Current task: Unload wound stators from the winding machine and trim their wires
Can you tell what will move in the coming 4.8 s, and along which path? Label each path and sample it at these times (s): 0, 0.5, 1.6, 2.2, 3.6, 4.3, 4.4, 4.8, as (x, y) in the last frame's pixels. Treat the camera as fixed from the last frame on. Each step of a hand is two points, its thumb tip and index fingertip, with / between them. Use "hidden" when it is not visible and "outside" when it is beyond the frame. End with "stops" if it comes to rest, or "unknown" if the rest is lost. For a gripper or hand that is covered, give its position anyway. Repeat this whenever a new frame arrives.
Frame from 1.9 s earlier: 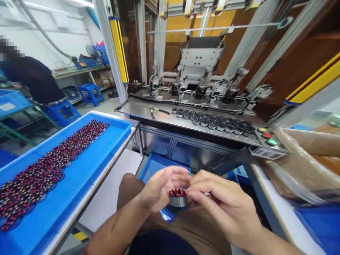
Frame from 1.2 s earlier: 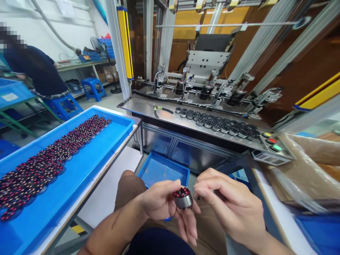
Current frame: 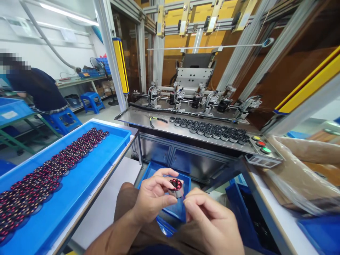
wound stator with red wire: (176, 188) (178, 196) (181, 200) (173, 209) (143, 170) (179, 191) (179, 191) (179, 194)
green and black wire cutters: (155, 120) (155, 120) (155, 120) (155, 120) (177, 172) (194, 220) stops
left hand: (178, 203)/(172, 188) (178, 210)/(174, 198) (186, 215)/(185, 191) (173, 218)/(185, 208) (146, 170)/(147, 164) (186, 200)/(182, 183) (186, 200)/(182, 184) (180, 194)/(180, 186)
right hand: (184, 196)/(186, 215) (188, 194)/(172, 198) (192, 201)/(196, 216) (183, 202)/(196, 215) (176, 181)/(173, 169) (194, 231)/(189, 205) (194, 231)/(189, 206) (196, 227)/(191, 202)

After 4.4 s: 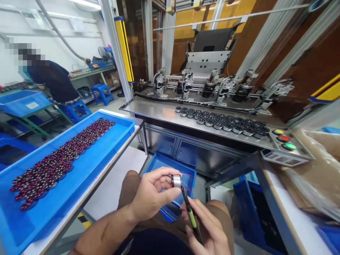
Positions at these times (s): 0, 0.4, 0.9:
green and black wire cutters: (190, 212) (190, 211) (181, 202)
left hand: (182, 190)/(180, 174) (176, 184)/(177, 176) (173, 183)/(175, 178)
right hand: (190, 220)/(186, 196) (193, 217)/(187, 193) (188, 213)/(182, 190)

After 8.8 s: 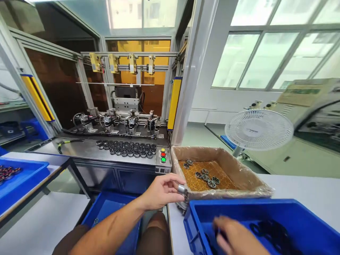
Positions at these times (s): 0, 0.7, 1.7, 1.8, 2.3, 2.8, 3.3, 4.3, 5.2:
bare metal stator core: (182, 189) (196, 236) (188, 226) (188, 226) (191, 229) (193, 229) (192, 232) (187, 224) (185, 223)
black plastic stator end cap: hidden (201, 241) (193, 231) (193, 230) (196, 237) (197, 238) (195, 238) (190, 231) (192, 232)
left hand: (187, 199)/(188, 184) outside/(200, 227) (195, 253)/(193, 219) (196, 252)/(193, 220) outside/(195, 220) (197, 242)/(197, 218) (194, 242)/(200, 221) (192, 235)/(196, 216) (188, 238)/(191, 208)

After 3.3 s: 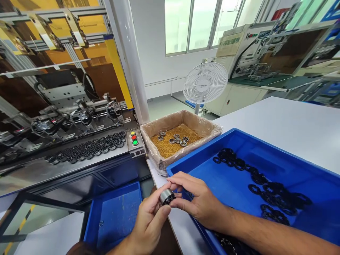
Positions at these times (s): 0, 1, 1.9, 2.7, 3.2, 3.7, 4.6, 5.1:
bare metal stator core: (166, 196) (160, 192) (157, 193) (163, 194) (158, 194) (144, 195) (164, 206) (161, 203)
black plastic stator end cap: (169, 200) (164, 197) (163, 199) (168, 198) hidden hidden (159, 206) (156, 203)
black plastic stator end cap: hidden hidden hidden hidden hidden (190, 183) (168, 208) (167, 205)
left hand: (169, 203)/(172, 182) (166, 199)/(168, 180) (161, 206)/(160, 177) (165, 200)/(167, 179) (161, 200)/(166, 182) (137, 197)/(151, 176) (173, 228)/(170, 192) (169, 226)/(167, 189)
right hand: (169, 202)/(166, 186) (171, 205)/(166, 194) (171, 200)/(163, 192) (170, 200)/(165, 194) (179, 172)/(178, 170) (194, 187)/(191, 189) (177, 196)/(163, 196) (173, 201)/(162, 198)

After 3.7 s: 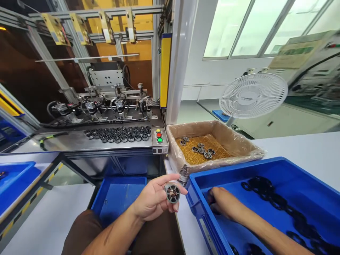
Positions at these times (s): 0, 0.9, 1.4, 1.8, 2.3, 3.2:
bare metal stator core: (173, 193) (194, 212) (191, 208) (190, 209) (189, 207) (186, 205)
black plastic stator end cap: (210, 199) (201, 217) (197, 213) (196, 214) (196, 213) (189, 212)
left hand: (168, 193)/(180, 178) (203, 239)/(200, 201) (199, 236)/(196, 197) (198, 236)/(195, 197) (197, 230)/(197, 197) (185, 215)/(196, 198)
right hand: (213, 204)/(211, 205) (210, 209)/(198, 203) (206, 212)/(197, 205) (208, 216)/(198, 209) (207, 217)/(196, 205) (199, 212)/(197, 190)

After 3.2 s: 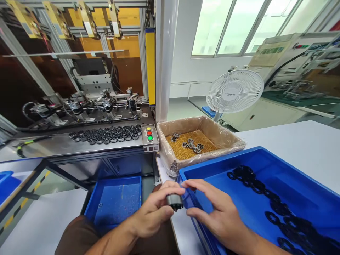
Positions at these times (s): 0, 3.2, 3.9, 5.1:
bare metal stator core: hidden (166, 184) (175, 198) (174, 185)
black plastic stator end cap: hidden (189, 182) (181, 201) (175, 190)
left hand: (173, 209)/(183, 192) (171, 212)/(174, 178) (184, 221)/(181, 187) (175, 189)/(178, 178)
right hand: (186, 204)/(184, 183) (192, 183)/(188, 177) (191, 204)/(180, 194) (228, 168)/(231, 165)

